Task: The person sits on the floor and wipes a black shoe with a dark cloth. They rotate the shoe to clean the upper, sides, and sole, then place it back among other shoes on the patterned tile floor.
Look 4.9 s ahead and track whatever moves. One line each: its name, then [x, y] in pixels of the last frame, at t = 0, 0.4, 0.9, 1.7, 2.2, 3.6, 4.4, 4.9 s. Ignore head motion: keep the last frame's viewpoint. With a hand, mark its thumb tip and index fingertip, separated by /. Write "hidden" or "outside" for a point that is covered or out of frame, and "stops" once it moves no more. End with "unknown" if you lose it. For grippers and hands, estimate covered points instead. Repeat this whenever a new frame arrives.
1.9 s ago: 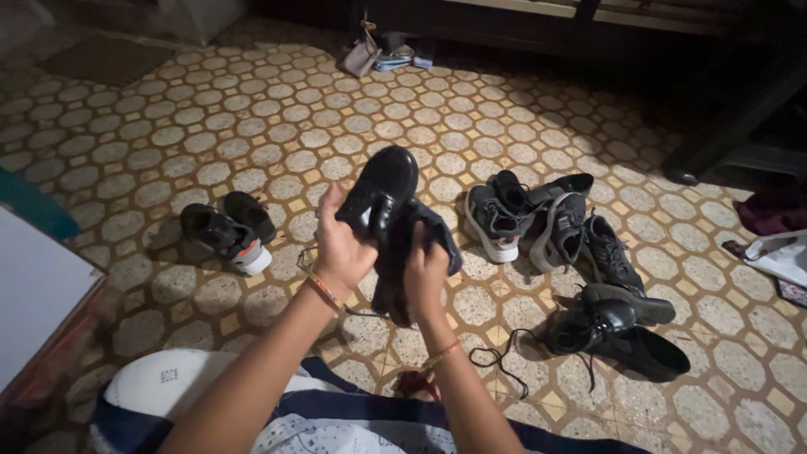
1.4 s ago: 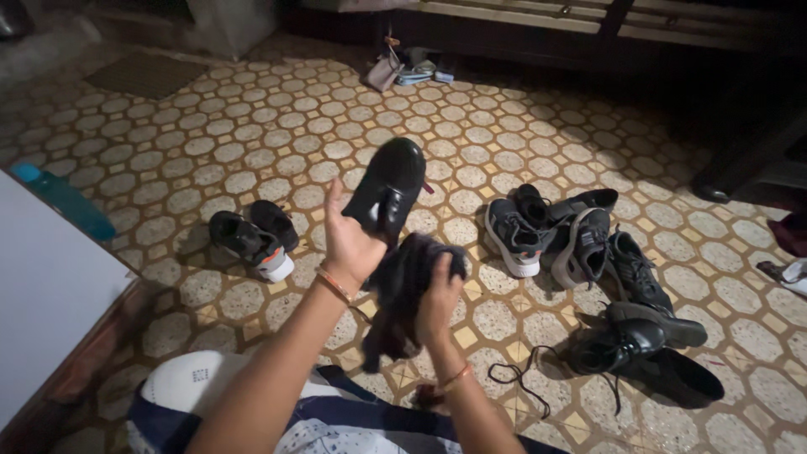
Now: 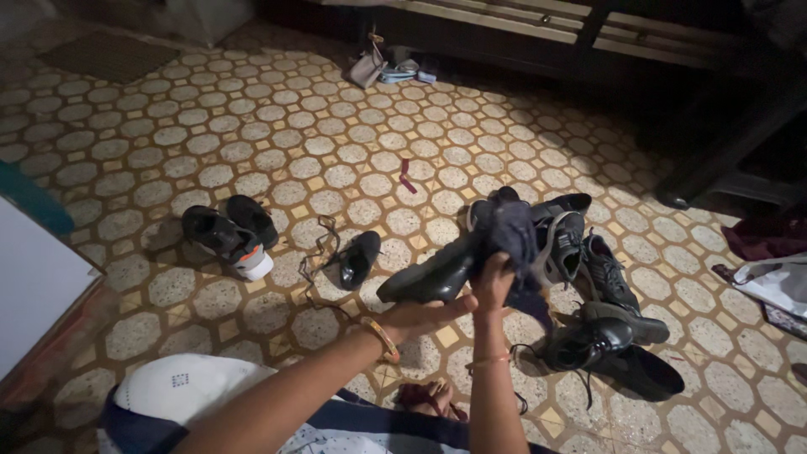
polished black leather shoe: [432, 274] [401, 221] [419, 263] [466, 229] [477, 231] [400, 275] [445, 285] [413, 267]
dark cloth: [511, 246] [422, 245] [496, 259] [470, 265] [455, 273] [421, 247] [475, 290] [434, 271]
left hand: [452, 272]/[482, 288] [390, 228]/[409, 222] [428, 255]/[449, 252] [401, 210]/[458, 238] [437, 242]/[452, 261] [392, 227]/[399, 260] [405, 231]/[435, 268] [395, 229]/[412, 248]
right hand: [495, 254]/[489, 257] [424, 273]/[410, 263] [476, 249]/[455, 250] [496, 240]/[482, 227] [505, 240]/[490, 230] [404, 246]/[409, 243] [505, 252]/[488, 261] [441, 239]/[445, 240]

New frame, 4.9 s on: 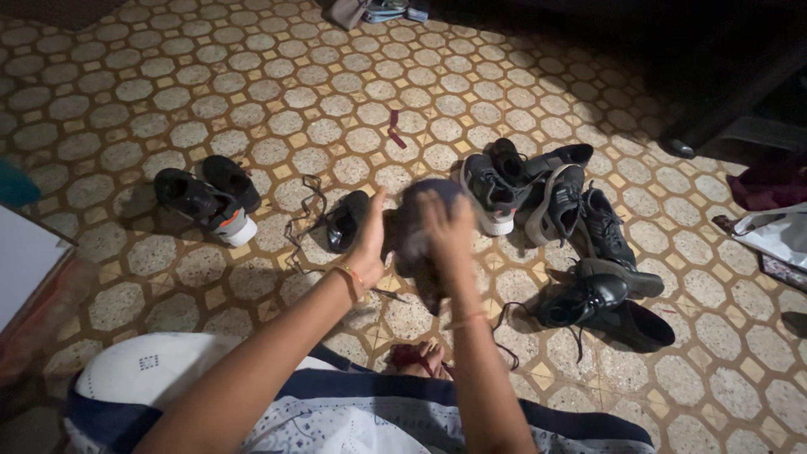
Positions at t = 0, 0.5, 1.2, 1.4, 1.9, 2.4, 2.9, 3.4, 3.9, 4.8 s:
polished black leather shoe: [401, 230] [391, 250] [449, 197] [412, 169] [400, 155] [379, 161] [414, 195] [427, 221] [412, 198] [399, 189]
dark cloth: [424, 233] [430, 244] [524, 233] [526, 238] [446, 255] [416, 246] [452, 250] [463, 257] [406, 220] [400, 238]
left hand: [379, 189]/[400, 208] [446, 240]/[429, 242] [433, 240]/[436, 192] [424, 201]/[392, 139] [400, 185]/[371, 135] [373, 164]/[336, 127] [388, 177]/[374, 190] [402, 185]/[431, 203] [369, 171]/[417, 197] [330, 156]/[389, 191]
right hand: [430, 198]/[436, 200] [458, 179]/[448, 199] [553, 207]/[528, 198] [560, 200]/[530, 187] [483, 180]/[461, 186] [406, 206]/[424, 198] [454, 199]/[459, 201] [480, 197]/[482, 190] [394, 240]/[407, 214] [447, 225]/[440, 216]

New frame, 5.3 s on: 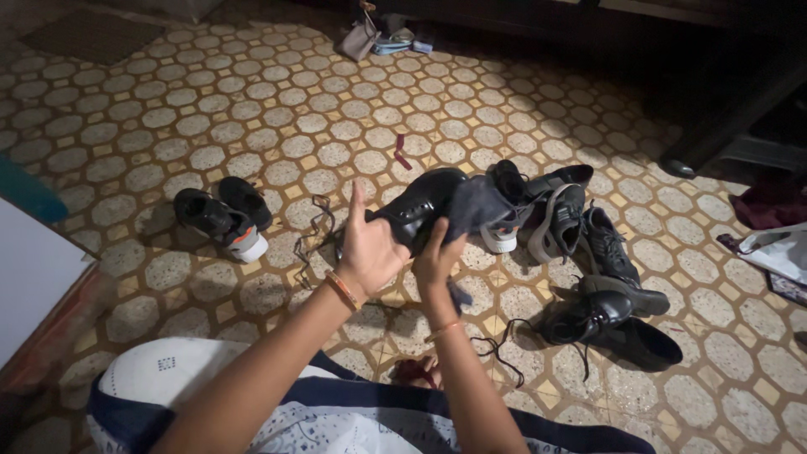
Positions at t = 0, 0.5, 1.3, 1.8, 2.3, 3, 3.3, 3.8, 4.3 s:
polished black leather shoe: [414, 208] [380, 185] [385, 197] [383, 205] [379, 206] [399, 228] [411, 227] [401, 197] [415, 214]
dark cloth: [475, 212] [387, 253] [429, 235] [408, 235] [403, 234] [447, 219] [480, 217] [403, 229] [452, 218]
left hand: [356, 181]/[428, 198] [316, 173]/[382, 170] [412, 234]/[414, 223] [397, 243]/[402, 226] [401, 237]/[403, 224] [422, 251]/[417, 251] [432, 239]/[435, 249] [365, 186]/[407, 203] [386, 194]/[425, 205]
right hand: [442, 220]/[446, 205] [395, 256]/[381, 250] [416, 237]/[418, 231] [403, 239]/[405, 234] [402, 238]/[403, 229] [447, 225]/[455, 216] [484, 221]/[472, 213] [389, 241]/[387, 233] [431, 234]/[426, 221]

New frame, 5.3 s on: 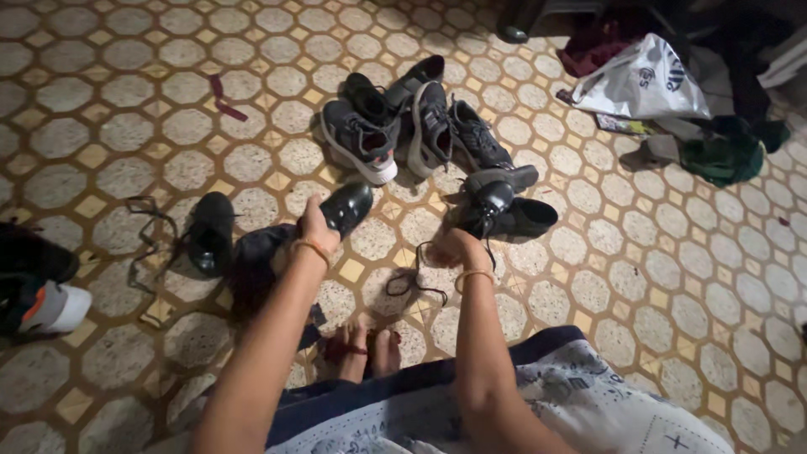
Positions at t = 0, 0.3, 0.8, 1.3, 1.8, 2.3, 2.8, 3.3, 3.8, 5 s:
polished black leather shoe: [338, 214] [339, 231] [335, 243] stops
black shoelace: [414, 280] [425, 276] [421, 260] [370, 208] [413, 248] [404, 245] [346, 173] [329, 173] [380, 293] [373, 293]
left hand: [312, 189]/[326, 193] [327, 211]/[344, 205] [361, 203]/[366, 207] [335, 171]/[347, 176] [312, 160]/[314, 149] [371, 191]/[368, 167] [225, 125]/[242, 138] [186, 118]/[197, 124] [371, 204]/[370, 189] [364, 177]/[355, 195]
right hand: [424, 243]/[439, 256] [441, 240]/[453, 262] [419, 218]/[417, 221] [385, 214]/[383, 218] [431, 192]/[424, 201] [412, 202]/[407, 211] [428, 212]/[429, 225] [443, 213]/[435, 215] [441, 185]/[437, 194] [366, 194]/[363, 186]

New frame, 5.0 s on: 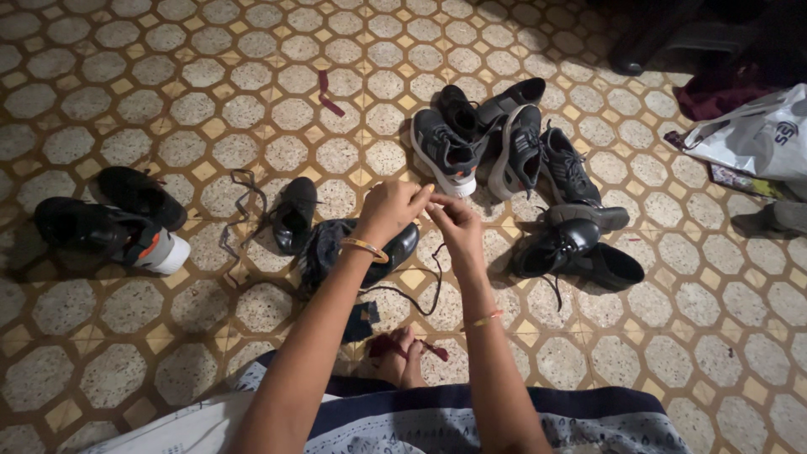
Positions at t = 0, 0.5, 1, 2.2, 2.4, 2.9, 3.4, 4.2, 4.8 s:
polished black leather shoe: [392, 251] [391, 251] [395, 246] [395, 243] [394, 245] [403, 243] [404, 245] [419, 262] [419, 262]
black shoelace: [425, 309] [427, 309] [441, 292] [441, 285] [441, 282] [416, 298] [416, 299] [436, 297] [438, 295]
left hand: [430, 189]/[418, 205] [399, 230]/[397, 226] [388, 242]/[383, 241] [393, 244]/[389, 240] [396, 243]/[391, 240] [392, 236]/[394, 231] [399, 239]/[396, 235] [424, 228]/[422, 223] [419, 211]/[414, 223]
right hand: [430, 206]/[428, 198] [441, 208]/[437, 211] [399, 247]/[398, 249] [395, 242]/[400, 239] [397, 240]/[400, 238] [404, 243]/[403, 237] [407, 248]/[409, 241] [431, 226]/[431, 223] [424, 226]/[422, 223]

